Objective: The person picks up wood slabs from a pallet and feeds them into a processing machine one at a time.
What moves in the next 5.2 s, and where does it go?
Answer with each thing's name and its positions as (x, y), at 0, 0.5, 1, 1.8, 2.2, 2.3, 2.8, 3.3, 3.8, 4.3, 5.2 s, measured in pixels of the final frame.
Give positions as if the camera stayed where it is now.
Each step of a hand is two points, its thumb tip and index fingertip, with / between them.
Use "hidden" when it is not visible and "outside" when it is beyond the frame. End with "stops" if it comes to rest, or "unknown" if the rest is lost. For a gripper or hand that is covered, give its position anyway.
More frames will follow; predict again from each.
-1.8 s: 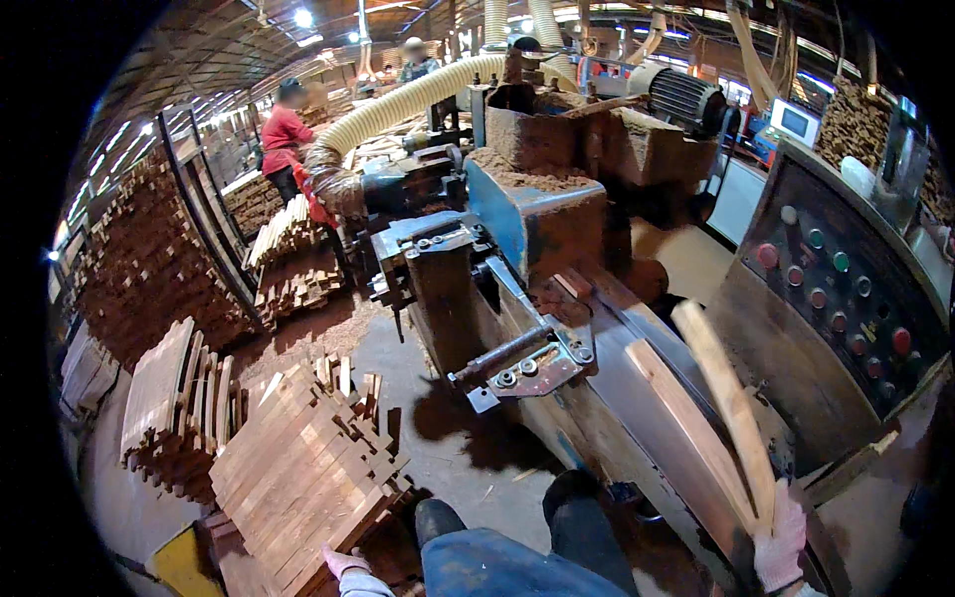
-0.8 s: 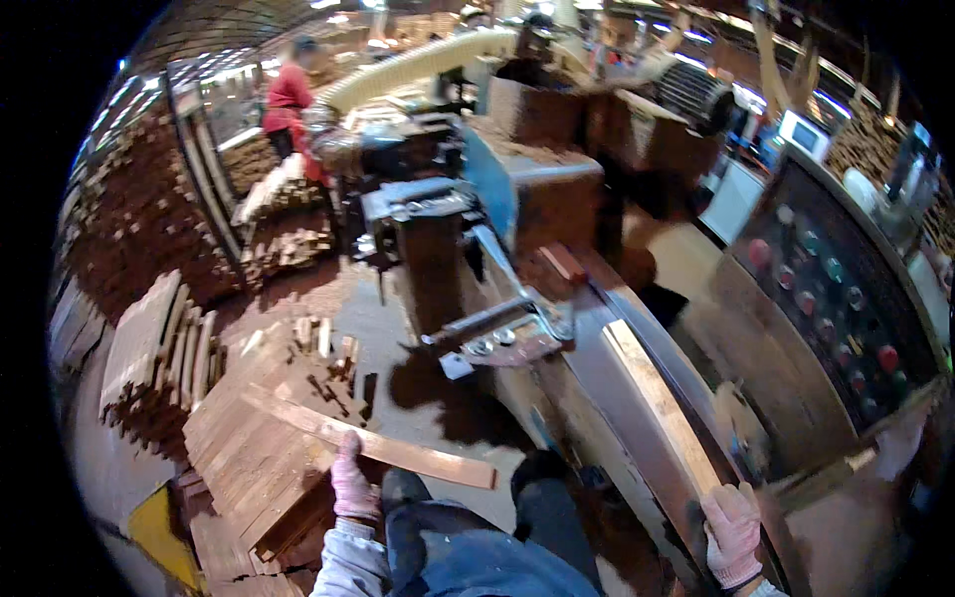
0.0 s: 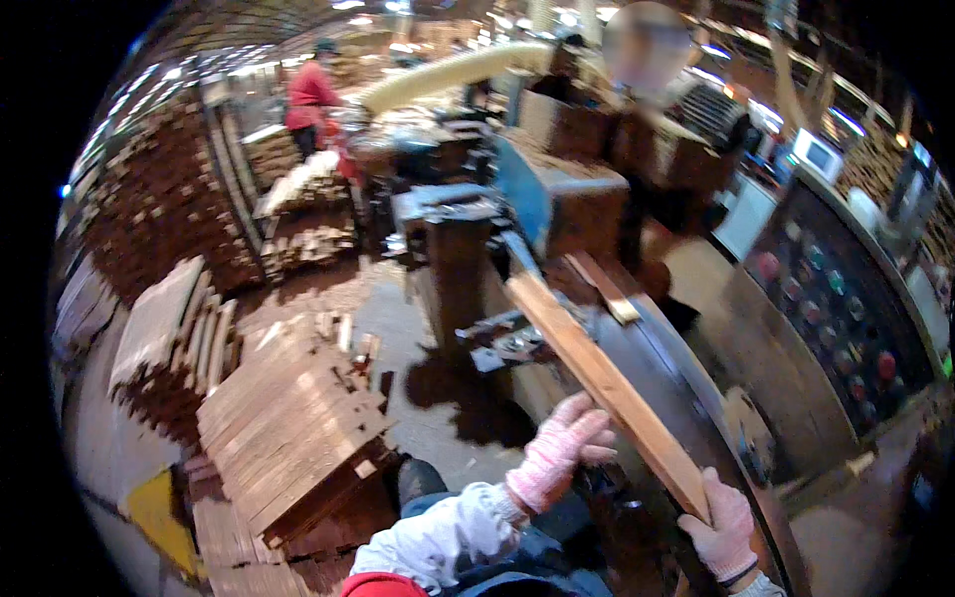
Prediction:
wood slab: (619, 391) (665, 312) (656, 354) (600, 272) (600, 272) (600, 272) hidden hidden hidden hidden hidden
wood slab: hidden hidden hidden (442, 411) (688, 444) (700, 441) (647, 228) (693, 432) (628, 305) (597, 275) hidden
wood slab: hidden hidden hidden hidden (331, 484) (331, 484) (331, 484) (316, 471) (355, 440) (673, 436) (646, 321)
left hand: (591, 411)/(592, 400) (340, 458)/(336, 453) (323, 472)/(299, 464) (422, 400)/(434, 397) (539, 418)/(546, 414) (473, 423)/(478, 427) (300, 459)/(312, 469) (295, 466)/(302, 470) (351, 441)/(358, 438) (551, 417)/(556, 410) (301, 441)/(313, 453)
right hand: (684, 529)/(707, 478) (693, 449)/(721, 412) (684, 465)/(708, 426) (617, 419)/(619, 377) (730, 554)/(749, 517) (735, 550)/(754, 515) (678, 369)/(703, 334) (731, 541)/(744, 507) (654, 370)/(653, 342) (721, 541)/(739, 503) (716, 449)/(726, 416)

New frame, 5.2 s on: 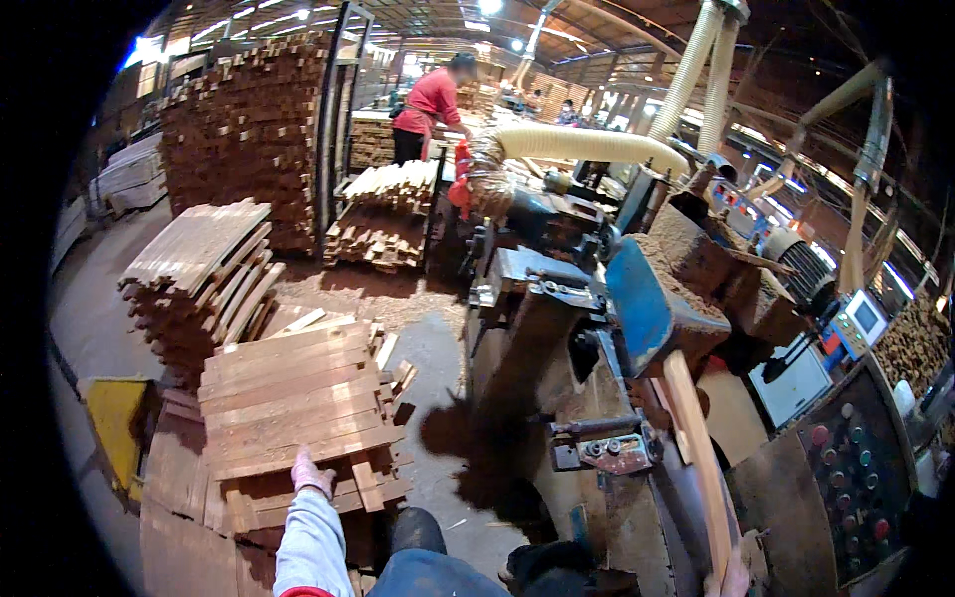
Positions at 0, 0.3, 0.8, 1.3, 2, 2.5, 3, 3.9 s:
wood slab: (701, 455) (710, 535) (695, 437) (671, 398) hidden hidden hidden hidden
wood slab: (306, 452) (307, 458) (412, 465) (696, 554) (717, 383) (706, 531) (686, 444) hidden
wood slab: (303, 433) (303, 433) (303, 433) (303, 433) (303, 433) (306, 446) (451, 475) (805, 417)
left hand: (304, 443)/(309, 456) (298, 445)/(301, 452) (412, 465)/(415, 461) (588, 515)/(590, 509) (314, 437)/(322, 446) (300, 438)/(307, 443) (478, 488)/(478, 490) (331, 365)/(311, 345)
right hand: (721, 579)/(740, 552) outside (675, 497)/(682, 474) outside (719, 527)/(742, 500) outside (668, 522)/(680, 490) (742, 562)/(771, 540)

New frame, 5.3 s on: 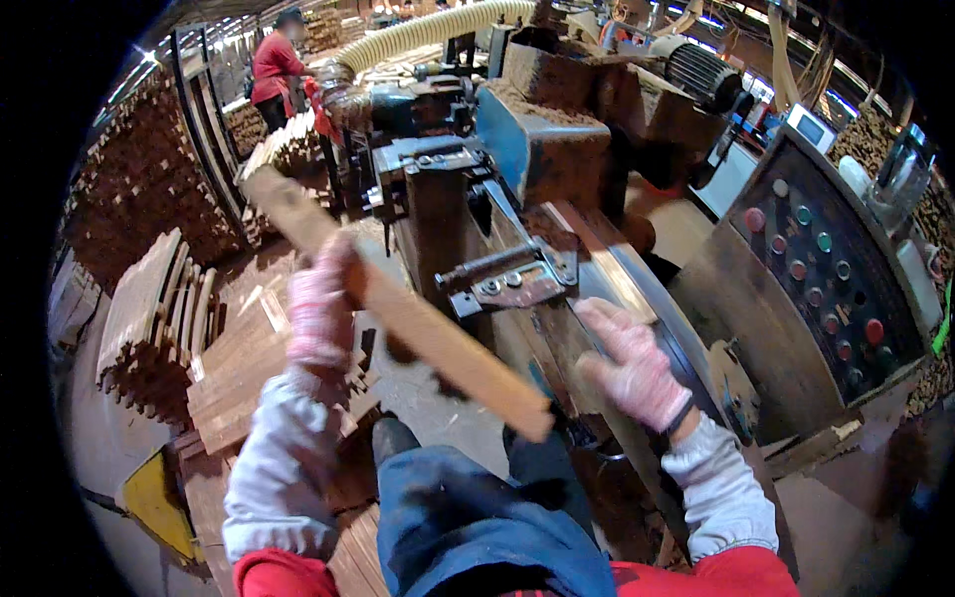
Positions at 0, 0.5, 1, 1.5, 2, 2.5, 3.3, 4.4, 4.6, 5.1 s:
wood slab: (395, 306) (694, 396) (646, 187) (641, 334) (586, 269) (586, 269) hidden hidden hidden hidden
wood slab: hidden (273, 418) (273, 418) (284, 425) (399, 335) (690, 397) (646, 294) (578, 236) (578, 236) hidden
wood slab: hidden hidden (264, 397) (264, 397) (264, 397) (264, 397) (265, 407) (613, 328) (692, 383) (636, 155)
left hand: (344, 234)/(348, 237) (498, 358)/(496, 346) (281, 408)/(288, 422) (278, 420)/(285, 426) (437, 342)/(438, 340) (471, 360)/(471, 351) (270, 395)/(280, 403) (575, 373)/(579, 357) (459, 362)/(465, 361) (268, 392)/(274, 401)
right hand: (591, 370)/(597, 313) (713, 506)/(738, 462) (668, 307)/(687, 275) (700, 437)/(696, 407) (581, 363)/(574, 319) (731, 502)/(745, 473) (689, 395)/(697, 366) (675, 479)/(697, 430) (724, 514)/(747, 474) (668, 289)/(688, 260)

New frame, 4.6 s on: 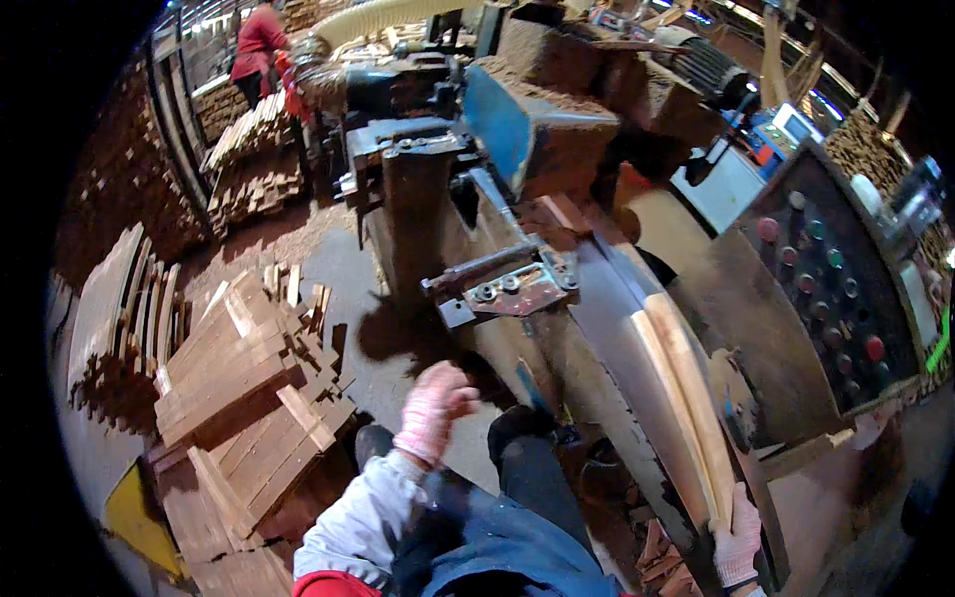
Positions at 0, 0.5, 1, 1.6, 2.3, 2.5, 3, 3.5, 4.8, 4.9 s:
wood slab: (694, 396) (649, 153) (673, 388) (624, 287) hidden hidden hidden hidden hidden hidden
wood slab: (231, 406) (231, 406) (239, 417) (414, 366) (730, 308) (700, 194) (681, 387) (607, 262) hidden hidden
wood slab: (224, 388) (224, 388) (224, 388) (224, 388) (224, 388) (224, 388) (225, 407) (266, 419) (652, 161) (658, 186)
left hand: (449, 375)/(454, 372) (239, 399)/(245, 408) (232, 409)/(240, 410) (457, 387)/(449, 379) (302, 385)/(304, 395) (242, 386)/(248, 397) (223, 391)/(232, 396) (289, 418)/(292, 415) (227, 373)/(234, 380) (228, 368)/(235, 372)
right hand: (720, 523)/(744, 484) (674, 298)/(695, 269) (717, 491)/(724, 463) (599, 425)/(602, 366) (722, 452)/(744, 423) (700, 340)/(719, 312) (712, 526)/(728, 498) (666, 361)/(661, 334) (669, 314)/(689, 277) (673, 341)/(689, 302)

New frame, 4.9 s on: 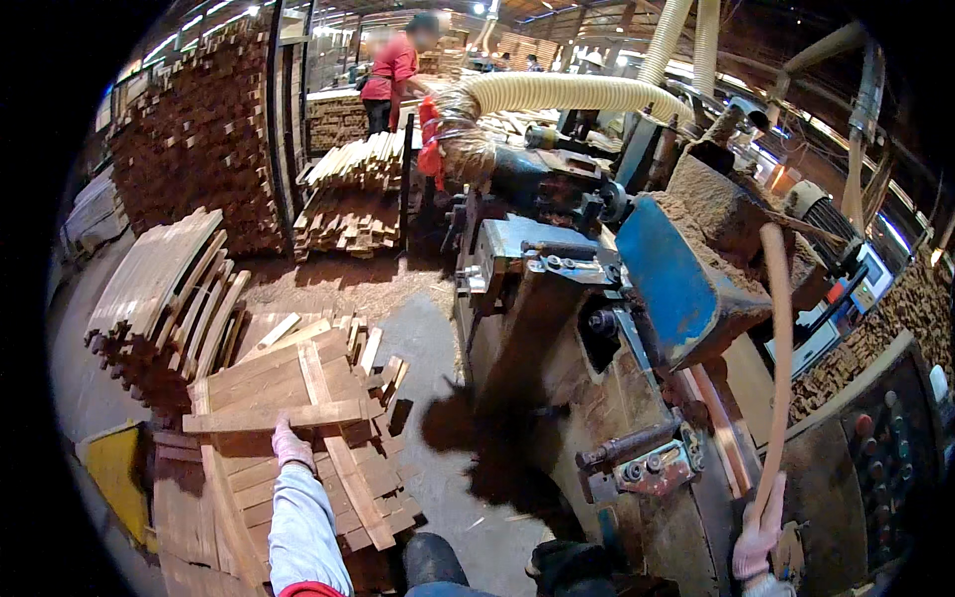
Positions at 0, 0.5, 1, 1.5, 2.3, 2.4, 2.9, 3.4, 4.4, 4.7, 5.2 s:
wood slab: (782, 366) (738, 501) (745, 465) (745, 465) hidden hidden hidden hidden hidden hidden hidden
wood slab: (281, 418) (306, 475) (531, 501) (781, 557) (755, 522) (744, 543) (720, 444) stops
narrow wood strip: (218, 485) (218, 485) (218, 485) (218, 485) (212, 473) (215, 482) (328, 558) (763, 546) (815, 539) (826, 427) (817, 407)
narrow wood strip: (337, 445) (337, 445) (337, 445) (337, 445) (337, 445) (337, 445) (337, 445) (337, 445) (321, 431) (330, 479) (341, 515)
left hand: (274, 414)/(279, 417) (308, 470)/(315, 469) (584, 530)/(567, 522) (470, 508)/(449, 484) (259, 544)/(219, 529) (268, 539)/(228, 526) (410, 582)/(350, 544) outside/(636, 569) (365, 502)/(315, 477) (357, 534)/(344, 514) (362, 536)/(365, 546)
right hand: (755, 509)/(778, 476) outside (694, 563)/(714, 523) outside outside/(764, 581) outside (738, 507)/(741, 481) outside/(780, 594) outside (759, 549)/(799, 509) (750, 524)/(796, 488)

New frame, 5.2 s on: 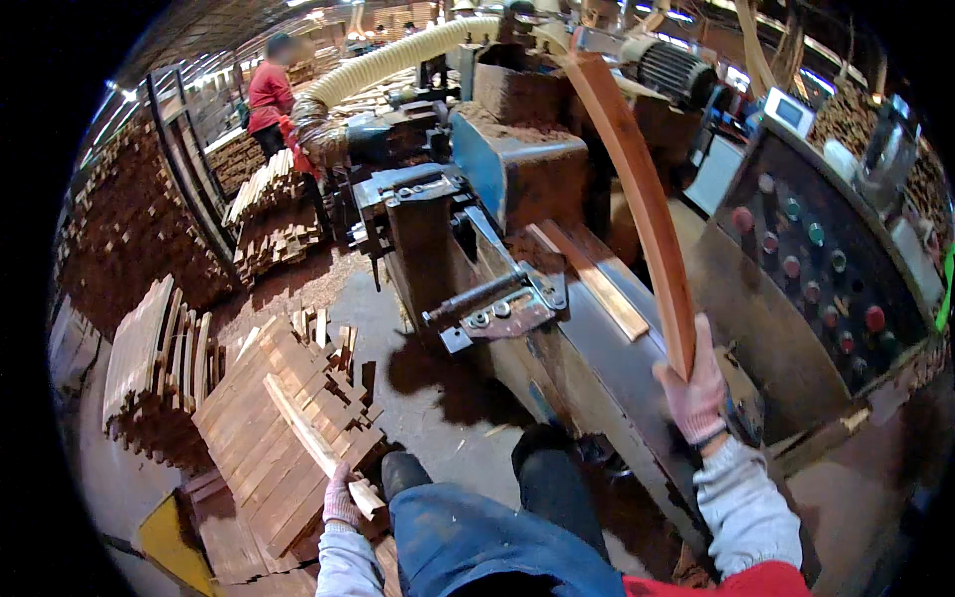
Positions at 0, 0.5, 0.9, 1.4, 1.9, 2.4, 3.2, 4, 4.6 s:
narrow wood strip: (649, 209) (627, 168) (684, 391) (624, 181) (668, 387) (581, 239) hidden hidden hidden
narrow wood strip: (318, 445) (327, 434) (333, 435) (334, 428) (337, 433) (320, 420) (249, 443) (270, 451) (326, 374)
long wooden-handled brush: (601, 67) (601, 67) (601, 67) (601, 67) (601, 67) (601, 67) (572, 36) (812, 249) (571, 43)
left hand: (342, 462)/(349, 473) (353, 447)/(361, 456) (362, 451)/(368, 460) (367, 444)/(376, 454) (369, 453)/(356, 450) (357, 442)/(349, 449) (304, 475)/(299, 468) (300, 477)/(295, 472) (398, 413)/(388, 405)
right hand: (662, 358)/(700, 309) (635, 296)/(674, 261) (722, 500)/(748, 450) (647, 299)/(676, 259) (720, 500)/(723, 472) (619, 320)/(617, 300) (614, 24)/(607, 47) (872, 223)/(856, 230) (472, 252)/(463, 207)

